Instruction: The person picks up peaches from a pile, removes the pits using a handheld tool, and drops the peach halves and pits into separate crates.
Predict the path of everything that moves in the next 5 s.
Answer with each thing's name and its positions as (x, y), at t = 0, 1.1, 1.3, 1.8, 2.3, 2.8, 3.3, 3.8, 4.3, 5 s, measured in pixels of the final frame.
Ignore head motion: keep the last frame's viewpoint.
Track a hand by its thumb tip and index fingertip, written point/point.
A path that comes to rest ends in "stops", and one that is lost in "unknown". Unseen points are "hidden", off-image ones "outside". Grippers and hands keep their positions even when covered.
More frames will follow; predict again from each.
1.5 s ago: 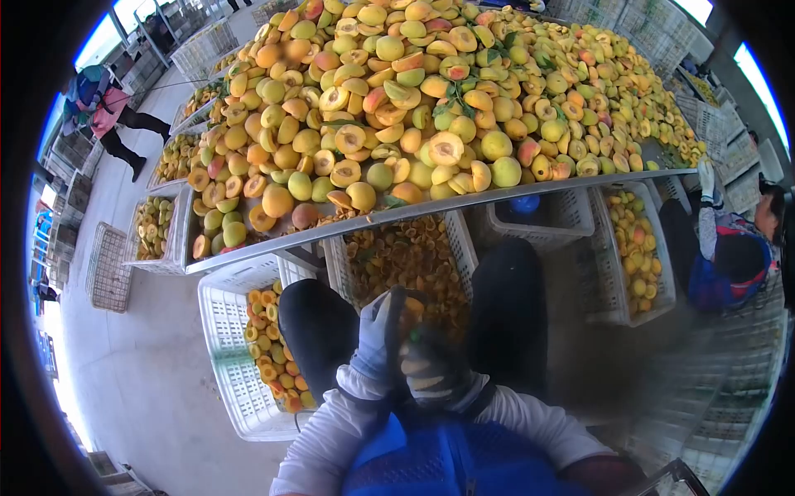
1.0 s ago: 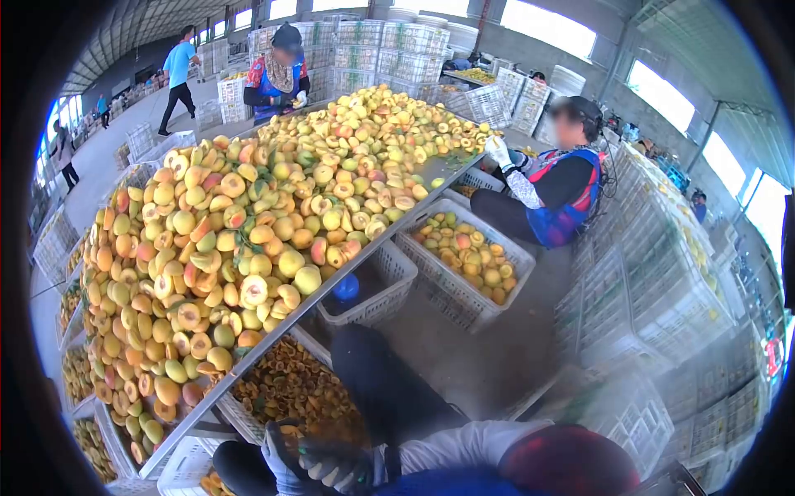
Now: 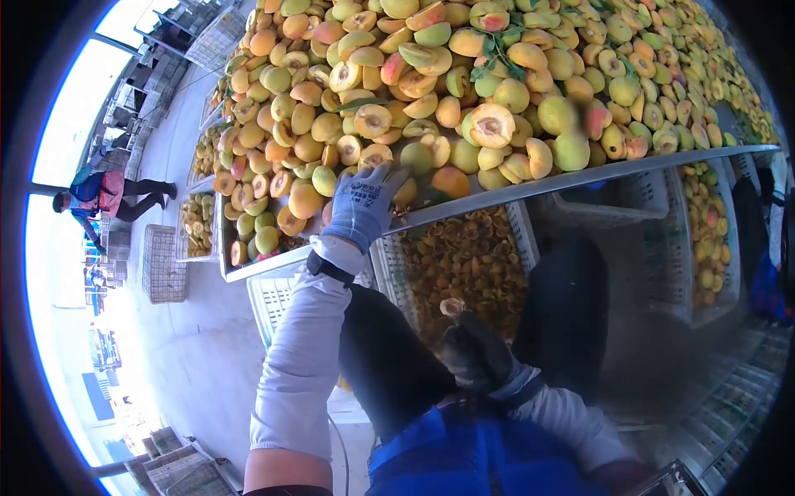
green-handled pitting tool: (455, 315) (419, 330) (431, 332) (430, 345) (428, 362) (436, 360) (440, 361) (445, 362) (445, 361) (446, 305)
yellow peach half: (401, 190) (398, 317) (406, 328) (402, 334) (414, 355) (425, 350) (438, 343) (441, 353) (322, 345) hidden
orange peach half: (375, 157) (375, 157) (375, 157) (375, 157) (375, 157) (375, 157) (375, 157) (375, 157) (375, 157) (382, 190)
left hand: (391, 208)/(404, 169) (378, 315)/(397, 294) (400, 324)/(403, 300) (407, 331)/(380, 304) (402, 354)/(410, 326) (402, 346)/(417, 321) (436, 337)/(439, 316) (437, 348)/(448, 325) (317, 335)/(311, 316) (391, 201)/(373, 176)
right hand: (465, 313)/(459, 348) (417, 350)/(415, 344) (445, 341)/(428, 361) (434, 360)/(429, 349) (426, 379)/(428, 359) (434, 377)/(436, 360) (434, 366)/(426, 368) (450, 355)/(450, 388) (452, 349)/(447, 382) (453, 310)/(438, 337)

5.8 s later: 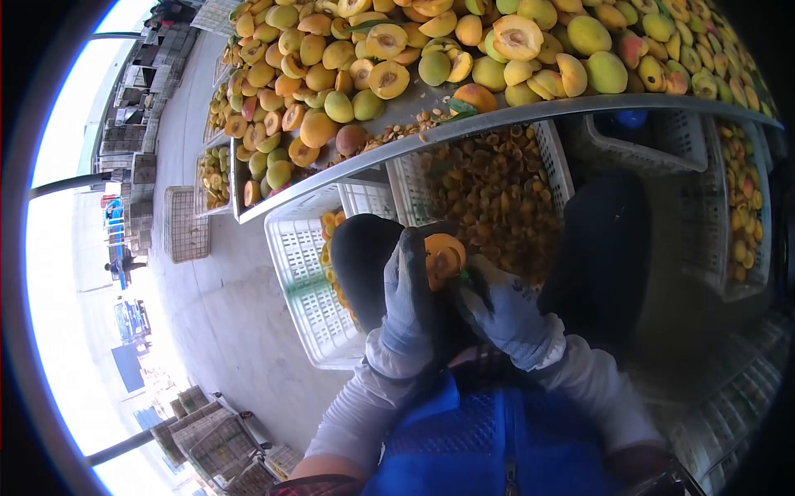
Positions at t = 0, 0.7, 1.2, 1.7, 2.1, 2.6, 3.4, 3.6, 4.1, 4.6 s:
green-handled pitting tool: (457, 269) (465, 298) (486, 304) (468, 268) (492, 233) (461, 259) (463, 287) (464, 294) hidden hidden
orange peach half: (442, 259) (461, 278) (462, 279) hidden hidden hidden hidden hidden hidden hidden
reddish peach half: (352, 139) (352, 139) (352, 139) (352, 139) (356, 129) (451, 235) (454, 273) (458, 276) (468, 277) (469, 279)
left hand: (437, 245)/(439, 226) (461, 275)/(467, 250) (466, 275)/(466, 252) (322, 204)/(306, 197) (367, 133)/(346, 122) (449, 234)/(448, 210) (455, 277)/(459, 243) (460, 279)/(462, 248) (462, 266)/(464, 253) (460, 279)/(468, 257)
right hand: (459, 287)/(461, 264) (456, 314)/(454, 293) (495, 292)/(491, 336) (477, 257)/(458, 292) (502, 226)/(485, 265) (458, 277)/(458, 249) (463, 304)/(470, 280) (462, 309)/(463, 281) (466, 318)/(456, 306) (474, 310)/(461, 337)

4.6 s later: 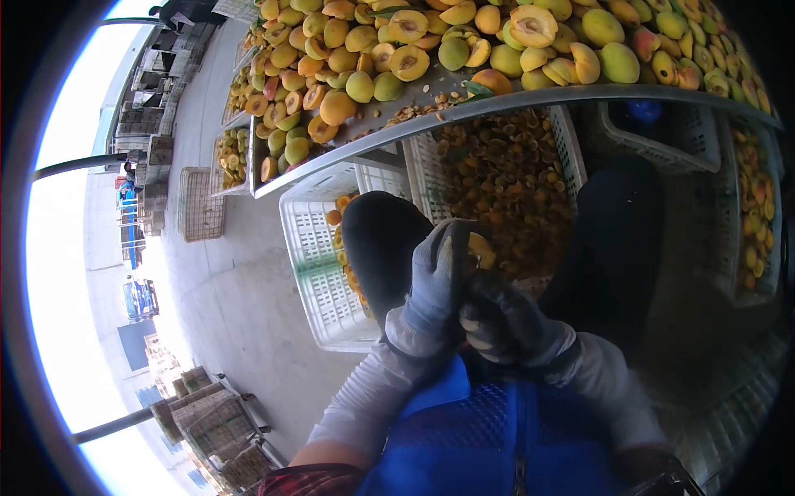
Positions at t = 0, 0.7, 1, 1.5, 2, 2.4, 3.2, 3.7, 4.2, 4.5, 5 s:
green-handled pitting tool: hidden (473, 267) (479, 254) (478, 228) (469, 202) (453, 245) (470, 261) (474, 270) (486, 269) (481, 275) (483, 246)
reddish peach half: (479, 252) (471, 243) (373, 236) hidden hidden hidden hidden hidden hidden hidden hidden
large orange peach half: (338, 107) (338, 107) (338, 107) (342, 106) (433, 197) (437, 233) (458, 245) (466, 249) (473, 244) (477, 249) (307, 248)
left hand: (470, 251)/(479, 229) (474, 241)/(461, 212) (386, 236)/(358, 209) (355, 115)/(332, 85) (436, 194)/(428, 168) (424, 219)/(436, 192) (467, 238)/(464, 205) (473, 255)/(479, 221) (482, 232)/(481, 215) (474, 255)/(455, 212) (323, 238)/(308, 231)
right hand: (482, 282)/(468, 308) (485, 264)/(479, 299) (485, 253)/(487, 282) (488, 224)/(476, 260) (480, 219)/(463, 230) (455, 259)/(468, 250) (468, 283)/(466, 277) (466, 286)/(472, 273) (488, 269)/(482, 306) (487, 267)/(489, 306) (491, 239)/(480, 275)

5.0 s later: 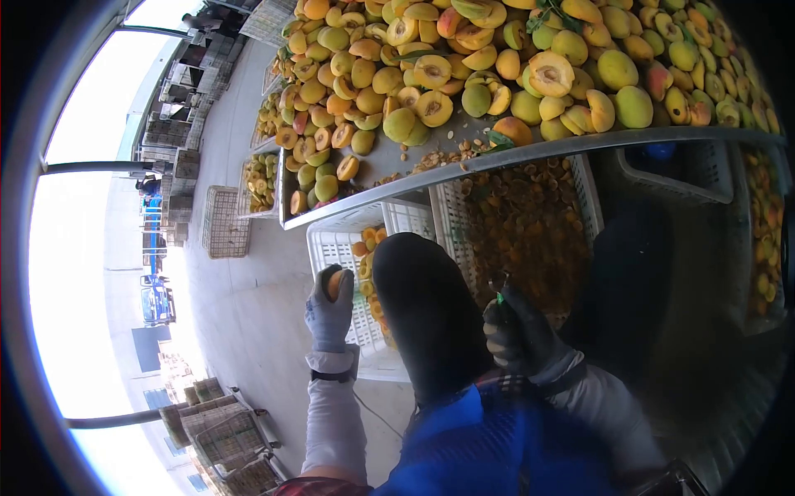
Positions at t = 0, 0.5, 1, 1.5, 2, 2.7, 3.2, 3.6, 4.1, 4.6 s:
green-handled pitting tool: (499, 294) (505, 263) (504, 253) (480, 297) (486, 312) (496, 311) (498, 313) (499, 314) (501, 315) (496, 308)
orange peach half: (348, 167) (354, 159) (473, 259) (469, 285) (479, 294) (488, 293) (490, 292) (493, 294) (500, 294) hidden
left hand: (352, 277)/(337, 269) (364, 168)/(350, 153) (474, 285)/(473, 233) (469, 273)/(471, 259) (472, 286)/(476, 265) (480, 285)/(483, 262) (483, 284)/(486, 267) (475, 279)/(488, 266) (513, 298)/(496, 260) (336, 273)/(327, 269)
right hand: (507, 287)/(496, 321) (507, 269)/(488, 287) (496, 268)/(484, 266) (486, 315)/(489, 292) (485, 329)/(484, 312) (485, 329)/(494, 309) (491, 323)/(484, 312) (489, 328)/(480, 329) (510, 308)/(509, 341) (508, 298)/(497, 338)

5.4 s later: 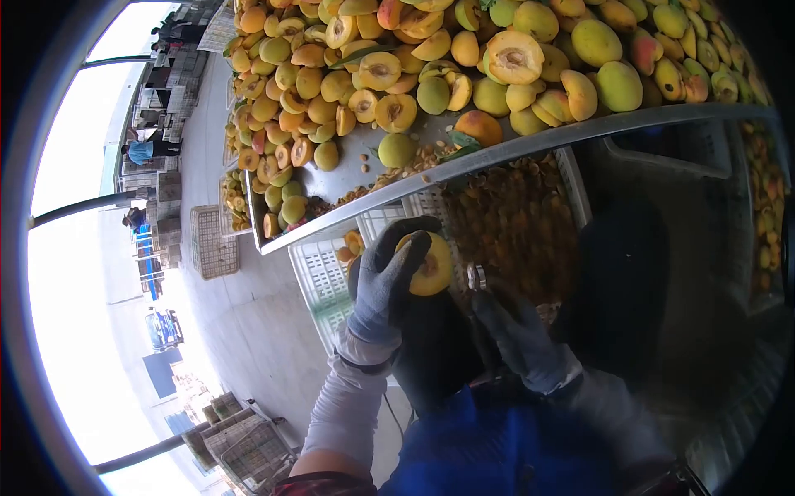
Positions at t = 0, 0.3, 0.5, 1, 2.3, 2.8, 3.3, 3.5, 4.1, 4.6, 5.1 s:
green-handled pitting tool: (477, 280) (468, 312) (466, 323) hidden hidden (481, 344) (495, 358) (503, 309) (502, 296) (488, 270) (485, 273)
yellow-green peach half: (425, 263) (455, 304) (457, 314) (469, 317) (468, 329) (478, 329) (485, 326) (454, 314) (367, 333) hidden hidden
green peach half: (396, 150) (396, 150) (396, 150) (396, 150) (396, 150) (396, 150) (396, 150) (396, 150) (396, 150) (388, 154) (431, 259)
left hand: (427, 248)/(426, 220) (466, 302)/(454, 261) (463, 311)/(455, 283) (456, 312)/(455, 286) (462, 327)/(467, 306) (482, 328)/(485, 307) (483, 318)/(480, 297) (440, 300)/(453, 280) (355, 324)/(361, 300) (395, 164)/(363, 140) (443, 264)/(428, 226)
right hand: (481, 300)/(470, 302) (463, 329)/(475, 318) (458, 343)/(468, 328) (470, 357)/(461, 334) (473, 370)/(463, 342) (483, 343)/(483, 379) (497, 341)/(493, 383) (513, 310)/(488, 341) (484, 319)/(491, 299) (483, 300)/(489, 267) (488, 305)/(491, 275)

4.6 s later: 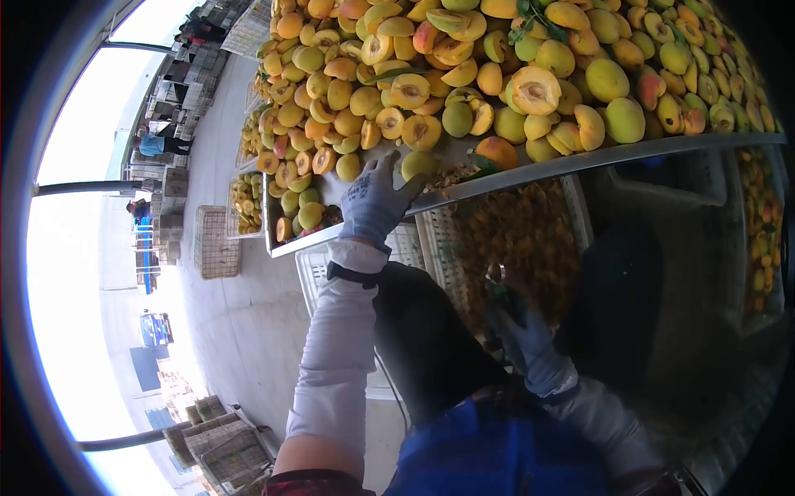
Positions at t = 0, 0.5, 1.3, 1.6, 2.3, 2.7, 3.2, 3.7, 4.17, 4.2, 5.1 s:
green-handled pitting tool: (498, 283) (500, 282) (482, 342) (483, 348) (489, 351) (493, 353) (494, 350) (514, 305) (493, 313) (494, 310) (490, 287)
green peach half: (419, 167) (450, 265) (475, 326) (475, 331) (472, 328) (489, 324) (489, 320) (468, 314) hidden hidden hidden
left hand: (419, 179)/(391, 154) (460, 272)/(449, 237) (476, 328)/(476, 307) (482, 338)/(487, 312) (477, 329)/(478, 306) (490, 318)/(502, 307) (496, 326)/(500, 304) (475, 315)/(466, 293) (353, 317)/(347, 306) (355, 318)/(345, 307) (367, 159)/(356, 136)
right hand: (493, 311)/(499, 281) (501, 310)/(505, 284) (478, 360)/(483, 331) (480, 365)/(481, 338) (481, 353)/(472, 362) (502, 348)/(493, 378) (502, 346)/(491, 377) (527, 322)/(500, 330) (489, 329)/(482, 332) (488, 326)/(482, 332) (483, 293)/(480, 308)

